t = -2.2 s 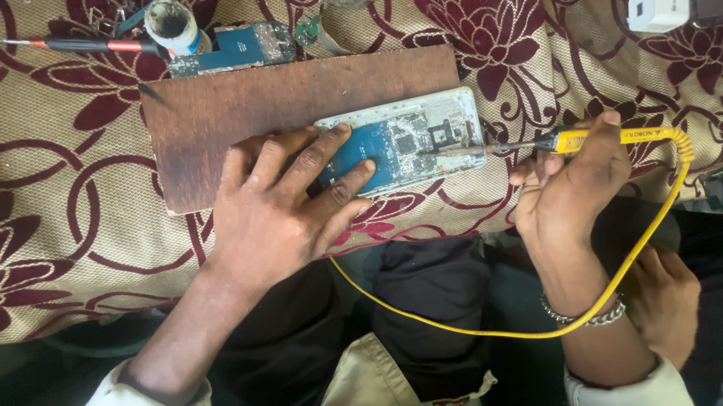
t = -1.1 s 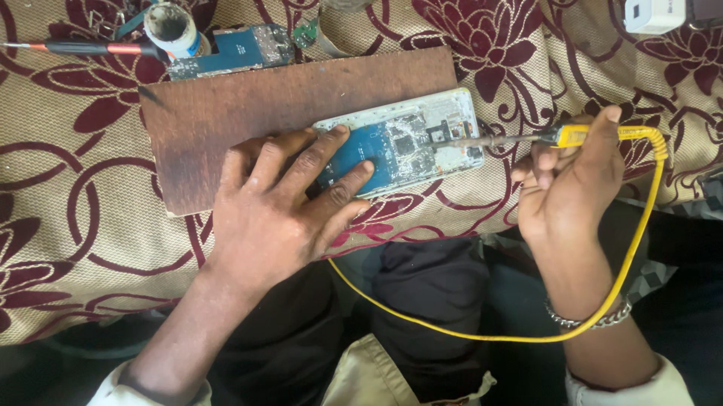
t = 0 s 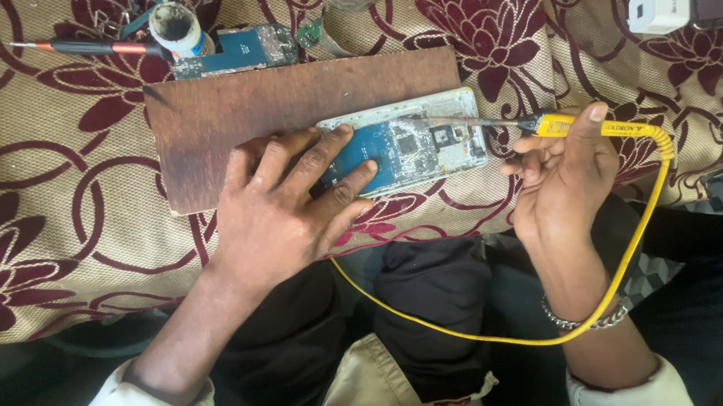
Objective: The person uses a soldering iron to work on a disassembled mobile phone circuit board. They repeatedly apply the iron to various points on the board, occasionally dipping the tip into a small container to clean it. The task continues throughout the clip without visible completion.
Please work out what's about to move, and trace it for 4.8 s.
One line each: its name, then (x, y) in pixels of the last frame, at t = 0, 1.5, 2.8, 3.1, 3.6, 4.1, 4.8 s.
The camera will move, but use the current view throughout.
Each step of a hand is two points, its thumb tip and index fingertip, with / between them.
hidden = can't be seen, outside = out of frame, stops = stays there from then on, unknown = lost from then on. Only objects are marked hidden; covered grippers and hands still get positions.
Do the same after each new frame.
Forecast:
yellow soldering iron: (544, 125) (563, 151) (553, 153) (554, 154) (548, 154) (544, 152) (543, 151)
left hand: (369, 213)/(369, 170) (368, 206)/(351, 147) (367, 208)/(357, 157) stops
right hand: (607, 111)/(553, 137) (644, 140)/(580, 140) (620, 147)/(574, 143) (620, 149)/(574, 144) (619, 148)/(572, 145) (609, 140)/(563, 142) (610, 139)/(563, 139)

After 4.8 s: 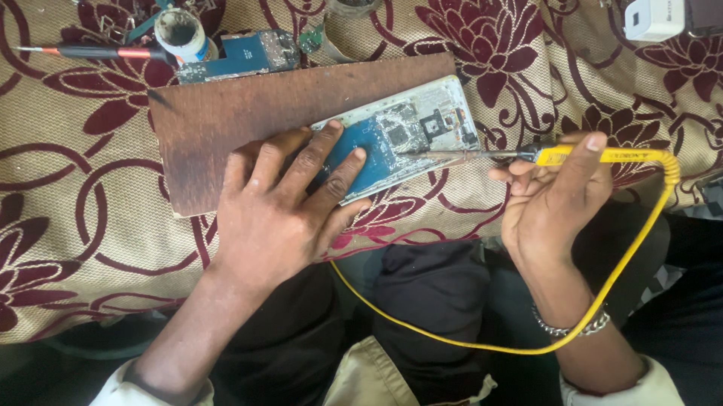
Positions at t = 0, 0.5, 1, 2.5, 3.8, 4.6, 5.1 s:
yellow soldering iron: (541, 156) (537, 140) (536, 139) (565, 173) (501, 289) (491, 269) (455, 281)
right hand: (606, 145)/(560, 144) (601, 134)/(552, 133) (599, 132)/(549, 134) (658, 173)/(595, 166) (507, 333)/(523, 297) (499, 296)/(511, 274) (453, 303)/(464, 294)

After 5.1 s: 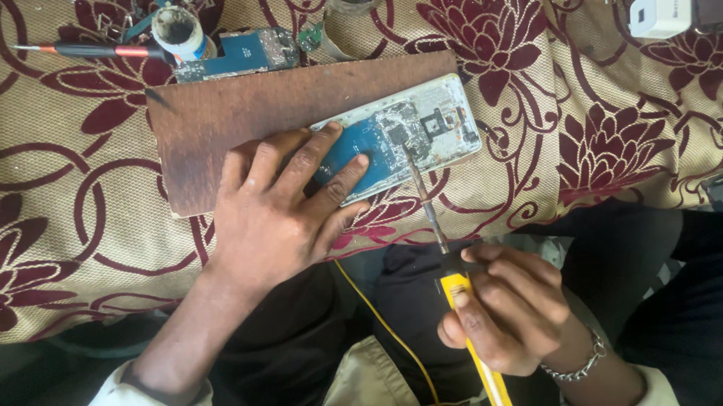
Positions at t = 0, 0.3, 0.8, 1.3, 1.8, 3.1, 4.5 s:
yellow soldering iron: (455, 282) (501, 270) (572, 184) (565, 166) (562, 160) (548, 160) (536, 147)
right hand: (453, 304)/(464, 296) (513, 291)/(531, 268) (653, 173)/(618, 179) (623, 145)/(592, 161) (612, 144)/(583, 165) (602, 136)/(563, 173) (602, 140)/(549, 149)

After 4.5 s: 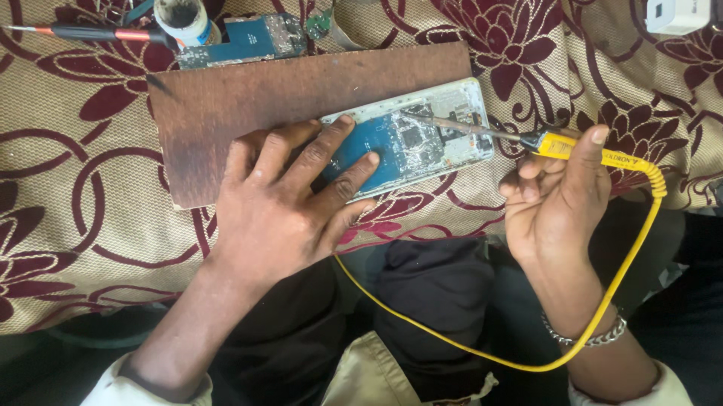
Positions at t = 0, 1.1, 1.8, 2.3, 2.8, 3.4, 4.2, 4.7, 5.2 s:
yellow soldering iron: (543, 143) (542, 143) (571, 169) (578, 170) (571, 167) (559, 157) (566, 149) (567, 160) (559, 156)
right hand: (612, 137)/(557, 146) (614, 138)/(555, 158) (651, 152)/(591, 168) (664, 157)/(604, 172) (642, 151)/(589, 171) (613, 132)/(575, 151) (630, 128)/(582, 143) (629, 137)/(586, 155) (614, 131)/(574, 154)

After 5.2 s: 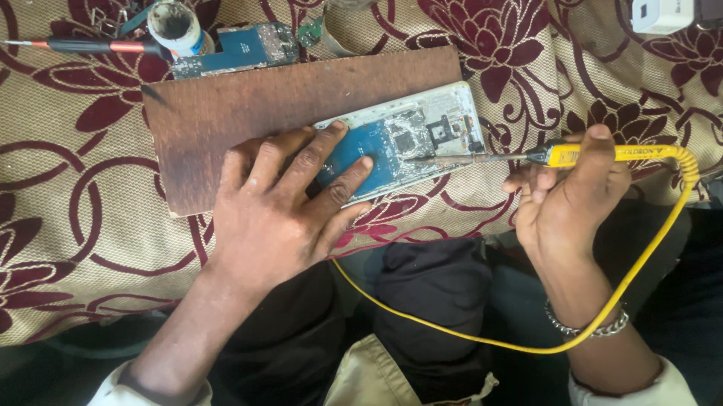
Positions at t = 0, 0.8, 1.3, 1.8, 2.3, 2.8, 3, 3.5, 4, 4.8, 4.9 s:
yellow soldering iron: (554, 156) (571, 179) (572, 182) (561, 181) (564, 176) (560, 181) (561, 190) (544, 217) (552, 163) (539, 145) (536, 143)
right hand: (606, 130)/(568, 153) (652, 170)/(597, 182) (647, 172)/(603, 187) (632, 168)/(587, 180) (644, 171)/(587, 177) (632, 174)/(589, 178) (630, 190)/(596, 187) (590, 220)/(581, 206) (614, 150)/(573, 167) (605, 141)/(553, 152) (604, 140)/(552, 150)

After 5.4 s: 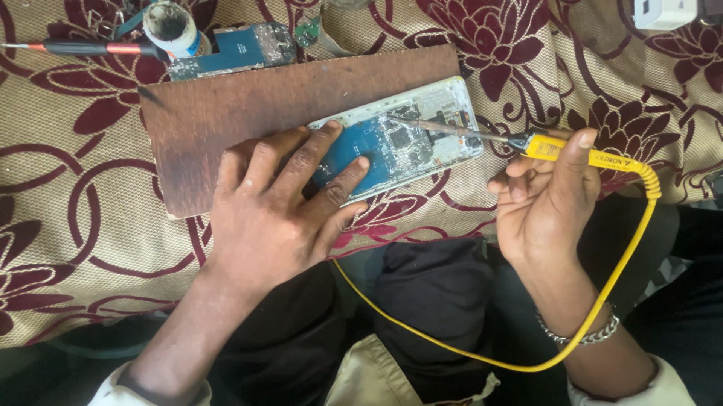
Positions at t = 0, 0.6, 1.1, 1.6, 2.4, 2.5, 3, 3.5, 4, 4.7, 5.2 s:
yellow soldering iron: (532, 145) (532, 145) (532, 145) (531, 146) (533, 146) (532, 145) (568, 169) (563, 203) (552, 211) (557, 160) (549, 157)
left hand: (362, 215)/(361, 167) (362, 213)/(360, 168) (361, 213)/(359, 168) (362, 213)/(359, 168) (361, 214)/(359, 167) (361, 214)/(359, 167) (357, 214)/(357, 168) (348, 216)/(355, 168) (348, 212)/(354, 165) (348, 217)/(357, 170) (355, 216)/(359, 171)
right hand: (598, 141)/(547, 145) (602, 140)/(546, 149) (606, 142)/(548, 150) (609, 147)/(549, 146) (610, 148)/(547, 148) (610, 149)/(546, 149) (668, 161)/(588, 164) (643, 209)/(600, 195) (630, 229)/(597, 209) (624, 138)/(570, 159) (608, 135)/(559, 160)

